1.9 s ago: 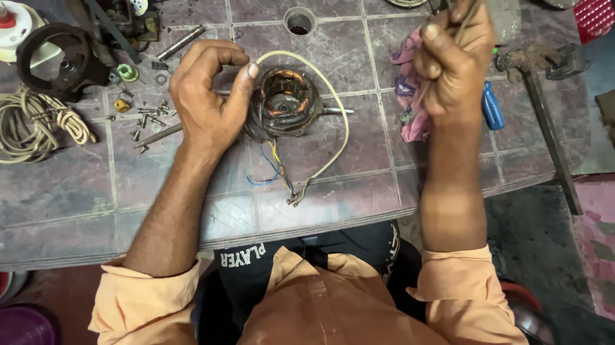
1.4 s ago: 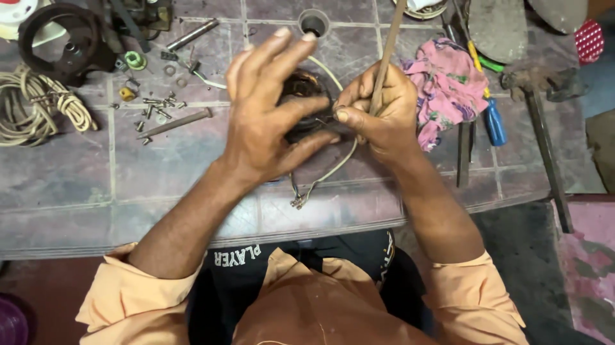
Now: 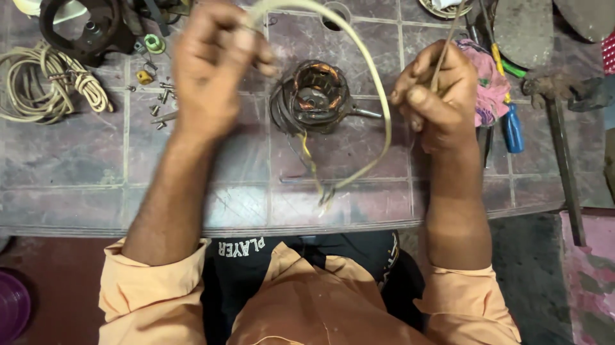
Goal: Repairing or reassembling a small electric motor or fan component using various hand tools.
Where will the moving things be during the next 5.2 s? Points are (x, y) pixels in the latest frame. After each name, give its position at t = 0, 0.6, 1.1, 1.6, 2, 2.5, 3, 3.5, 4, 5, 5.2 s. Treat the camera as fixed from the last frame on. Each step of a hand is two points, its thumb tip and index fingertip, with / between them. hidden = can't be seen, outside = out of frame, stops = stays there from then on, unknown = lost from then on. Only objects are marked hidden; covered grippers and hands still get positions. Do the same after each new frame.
small motor stator with copper windings and attached wires: (317, 97) (317, 97) (323, 92) (321, 87) (331, 94) (354, 109) (357, 105) (354, 110) (330, 85) (324, 96) (324, 96)
long flat rusty metal blade: (447, 46) (375, 43) (391, 44) (410, 51) (413, 53) (456, 45) (457, 50) (455, 48) (449, 49) (386, 71) (403, 85)
left hand: (249, 37)/(249, 37) (150, 25)/(131, 16) (291, 128)/(297, 57) (303, 134)/(297, 53) (313, 153)/(291, 52) (313, 135)/(326, 49) (335, 142)/(351, 31) (319, 149)/(374, 33) (330, 132)/(288, 26) (298, 145)/(294, 140) (269, 84)/(268, 83)
right hand: (406, 93)/(420, 71) (375, 119)/(383, 91) (383, 106)/(392, 86) (385, 77)/(398, 71) (390, 79)/(392, 62) (429, 51)/(437, 42) (430, 46)/(437, 37) (429, 44)/(438, 35) (451, 40)/(454, 14) (385, 83)/(386, 55) (394, 96)/(394, 70)

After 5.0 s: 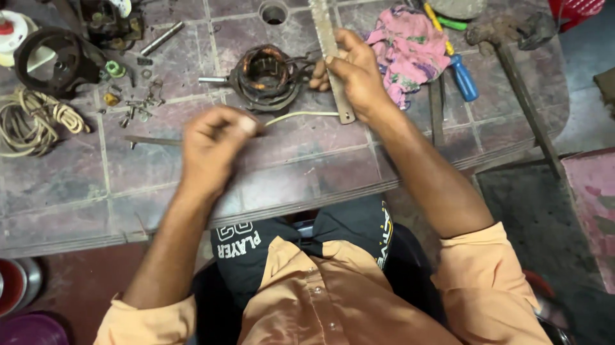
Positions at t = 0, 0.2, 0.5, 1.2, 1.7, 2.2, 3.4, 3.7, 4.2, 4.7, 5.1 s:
small motor stator with copper windings and attached wires: (265, 79) (265, 79) (269, 74) (272, 71) (274, 74) (271, 74) (273, 74) (271, 74) (272, 74) stops
long flat rusty metal blade: (330, 50) (343, 55) (295, 38) (268, 19) (265, 21) (270, 36) (316, 45) (274, 37) stops
left hand: (255, 129)/(252, 126) (212, 75)/(214, 77) (277, 114)/(238, 34) (287, 118)/(251, 45) (288, 118)/(251, 51) (287, 118)/(249, 51) (287, 122)/(247, 51) (286, 120)/(246, 51) (285, 119)/(245, 51) (283, 116)/(245, 55) (283, 117)/(249, 56)
right hand: (331, 60)/(327, 35) (339, 68)/(334, 46) (320, 99)/(326, 54) (310, 85)/(305, 36) (309, 94)/(304, 45) (312, 115)/(311, 66) (360, 91)/(363, 62) (307, 86)/(302, 69) (301, 108)/(316, 62) (312, 71)/(323, 68) (331, 79)/(336, 71)

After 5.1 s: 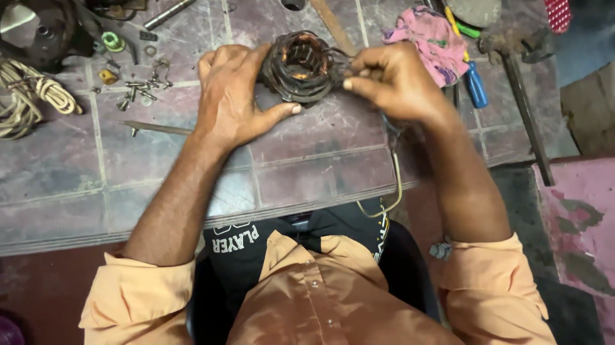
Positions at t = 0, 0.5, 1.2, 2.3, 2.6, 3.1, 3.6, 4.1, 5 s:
small motor stator with copper windings and attached wires: (299, 67) (297, 68) (297, 70) (300, 69) (302, 70) (299, 69) (300, 77) stops
left hand: (297, 115)/(265, 44) (298, 117)/(265, 45) (297, 117)/(263, 45) (292, 112)/(266, 49) (291, 115)/(268, 51) (288, 113)/(266, 55) (283, 118)/(271, 54) stops
right hand: (348, 77)/(354, 69) (331, 88)/(331, 63) (334, 74)/(341, 67) (343, 82)/(346, 77) (348, 80)/(349, 75) (343, 55)/(335, 48) (344, 99)/(345, 86) (344, 79)/(346, 75) (337, 79)/(335, 64)

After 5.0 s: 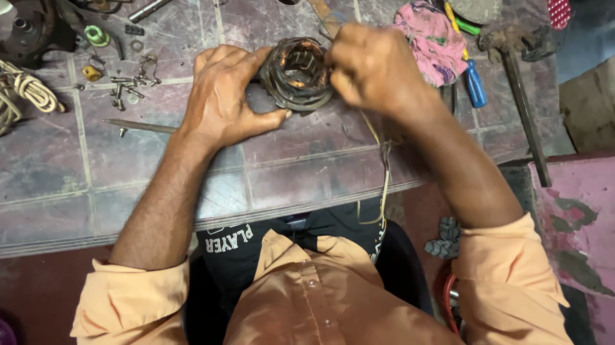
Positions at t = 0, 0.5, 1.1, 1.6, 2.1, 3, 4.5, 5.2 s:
long flat rusty metal blade: (327, 19) (327, 19) (327, 19) (327, 19) (327, 19) (408, 55) (340, 53) (346, 53)
left hand: (280, 116)/(266, 50) (283, 117)/(269, 48) (281, 115)/(270, 48) (283, 116)/(269, 50) (283, 116)/(267, 48) (284, 114)/(266, 46) (297, 120)/(265, 46) (300, 121)/(265, 47)
right hand: (334, 76)/(332, 60) (362, 58)/(362, 53) (339, 80)/(349, 70) (340, 68)/(346, 61) (385, 62)/(391, 57) (393, 87)/(410, 61) (340, 93)/(338, 41) (337, 99)/(341, 46)

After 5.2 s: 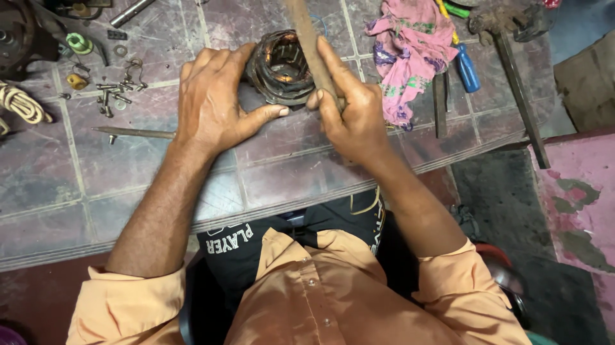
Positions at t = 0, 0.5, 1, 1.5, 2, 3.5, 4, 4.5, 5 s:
long flat rusty metal blade: (310, 46) (310, 49) (324, 84) (308, 47) (320, 75) (431, 67) (385, 53) (393, 55) (403, 61)
left hand: (288, 117)/(247, 44) (287, 118)/(247, 45) (283, 118)/(248, 44) (283, 119)/(246, 45) (284, 118)/(245, 44) (280, 108)/(241, 43) (308, 121)/(280, 73) (295, 76)/(292, 66) (299, 83)/(290, 73)
right hand: (323, 92)/(322, 38) (324, 101)/(322, 48) (331, 139)/(340, 97) (320, 93)/(323, 42) (322, 142)/(333, 99) (381, 77)/(413, 29) (361, 78)/(359, 55) (358, 87)/(364, 58) (358, 89)/(362, 62)

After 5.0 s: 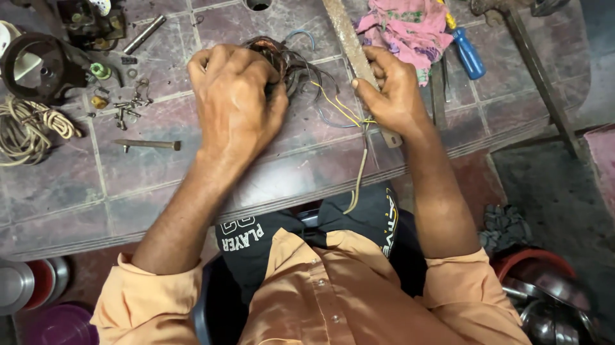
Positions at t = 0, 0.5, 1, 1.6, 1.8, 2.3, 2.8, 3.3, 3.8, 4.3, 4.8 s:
small motor stator with copper windings and attached wires: (264, 73) (267, 76) (266, 85) (262, 85) (262, 85) (261, 85) (267, 87) (272, 85) (275, 86) stops
left hand: (281, 86)/(271, 78) (278, 85)/(271, 67) (246, 76)/(243, 73) (278, 105)/(269, 96) (277, 103)/(268, 98) (277, 104)/(267, 95) (295, 93)/(287, 77) (268, 90)/(261, 68) (289, 87)/(290, 78) (286, 85)/(290, 80) (283, 81)/(280, 69)

